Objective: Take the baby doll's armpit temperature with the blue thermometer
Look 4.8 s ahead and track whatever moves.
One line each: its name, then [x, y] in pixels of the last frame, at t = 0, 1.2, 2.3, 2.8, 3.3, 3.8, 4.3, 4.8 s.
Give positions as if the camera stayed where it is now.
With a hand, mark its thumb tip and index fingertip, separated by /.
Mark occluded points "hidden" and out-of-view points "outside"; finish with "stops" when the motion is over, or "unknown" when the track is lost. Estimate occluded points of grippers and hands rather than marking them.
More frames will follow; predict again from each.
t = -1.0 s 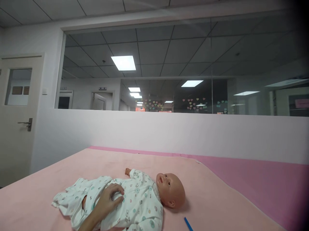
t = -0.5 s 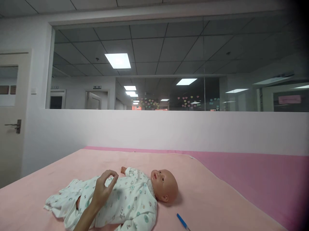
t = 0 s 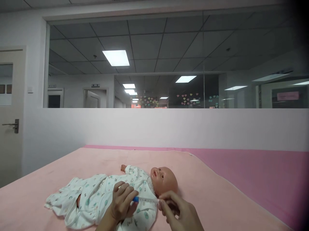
blue thermometer: [147, 200] [182, 153] [175, 215] stops
left hand: [136, 201]/[137, 195] [135, 181]/[138, 179] [145, 182]/[148, 183] [141, 183]/[145, 184] [141, 180]/[138, 179] [140, 181]/[140, 177] [141, 181]/[140, 175] [140, 184]/[141, 180]
right hand: [159, 197]/[159, 204] [170, 150]/[176, 168] [186, 208]/[183, 211] [145, 175]/[140, 174] [145, 183]/[140, 178] [145, 183]/[140, 177] [147, 182]/[143, 177] [147, 182]/[145, 180]

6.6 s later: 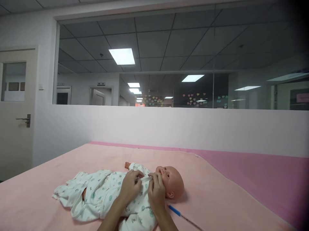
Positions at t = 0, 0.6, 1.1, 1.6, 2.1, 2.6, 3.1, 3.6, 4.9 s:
left hand: [138, 181]/[144, 177] [134, 184]/[137, 183] [135, 182]/[139, 181] [135, 182]/[141, 181] [136, 182]/[140, 184] [123, 180]/[125, 185] [120, 188]/[123, 187] [124, 190]/[124, 189] [145, 177]/[145, 178]
right hand: [154, 180]/[148, 177] [152, 180]/[145, 180] [142, 183]/[140, 185] [143, 183]/[141, 187] [143, 183]/[141, 186] stops

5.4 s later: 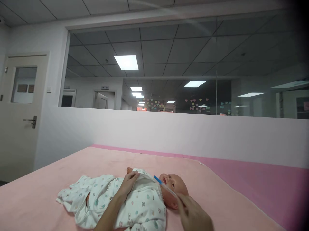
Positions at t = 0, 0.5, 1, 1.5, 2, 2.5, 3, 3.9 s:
blue thermometer: [167, 188] [142, 177] hidden hidden hidden hidden hidden hidden
left hand: [140, 173]/[140, 178] [138, 171]/[141, 176] [140, 174]/[146, 171] [137, 179]/[138, 172] [141, 182]/[141, 174] stops
right hand: [172, 197]/[167, 193] [145, 180]/[143, 184] [141, 178]/[143, 172] [150, 184]/[146, 185] [156, 174]/[155, 182] [177, 170]/[173, 178] [173, 176]/[167, 179] [173, 175]/[167, 180]

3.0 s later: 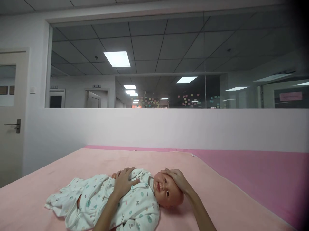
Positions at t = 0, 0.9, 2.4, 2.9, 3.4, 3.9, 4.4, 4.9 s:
blue thermometer: hidden hidden hidden [148, 175] [154, 173] [145, 175] [171, 198] [189, 223]
right hand: [166, 169]/[161, 172] [166, 168]/[161, 173] [148, 182]/[141, 180] [154, 172]/[151, 174] [167, 169]/[164, 171] [159, 173]/[157, 175] [179, 199]/[182, 198] [181, 192]/[180, 194]

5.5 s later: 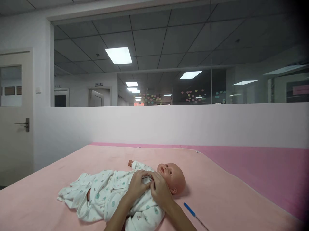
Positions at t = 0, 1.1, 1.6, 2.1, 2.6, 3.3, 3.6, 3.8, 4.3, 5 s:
left hand: [151, 182]/[153, 177] [150, 181]/[153, 175] [150, 180]/[152, 173] [150, 179]/[151, 172] [150, 179]/[152, 172] [136, 177]/[140, 168] [135, 183]/[140, 175] [135, 185]/[141, 176] [138, 186]/[142, 180] [137, 184]/[143, 180]
right hand: [155, 183]/[147, 176] [155, 178]/[150, 172] [155, 178]/[150, 172] [154, 177]/[149, 173] [154, 178]/[149, 175] [155, 179]/[147, 177] [144, 182]/[140, 182] [143, 182]/[140, 182] [145, 179]/[143, 181] [145, 180]/[143, 181]

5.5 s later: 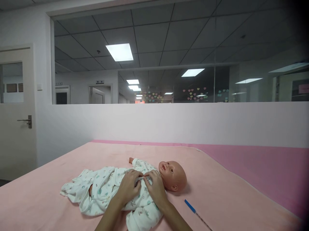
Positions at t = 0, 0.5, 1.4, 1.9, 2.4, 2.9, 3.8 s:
left hand: [139, 181]/[145, 177] [138, 181]/[142, 176] [139, 174]/[141, 174] [127, 178]/[130, 177] [126, 187]/[131, 180] [126, 184]/[130, 180] [126, 184]/[129, 180]
right hand: [146, 177]/[144, 177] [147, 177]/[144, 175] [146, 180]/[145, 178] [141, 183]/[137, 178] [134, 180]/[134, 181] stops

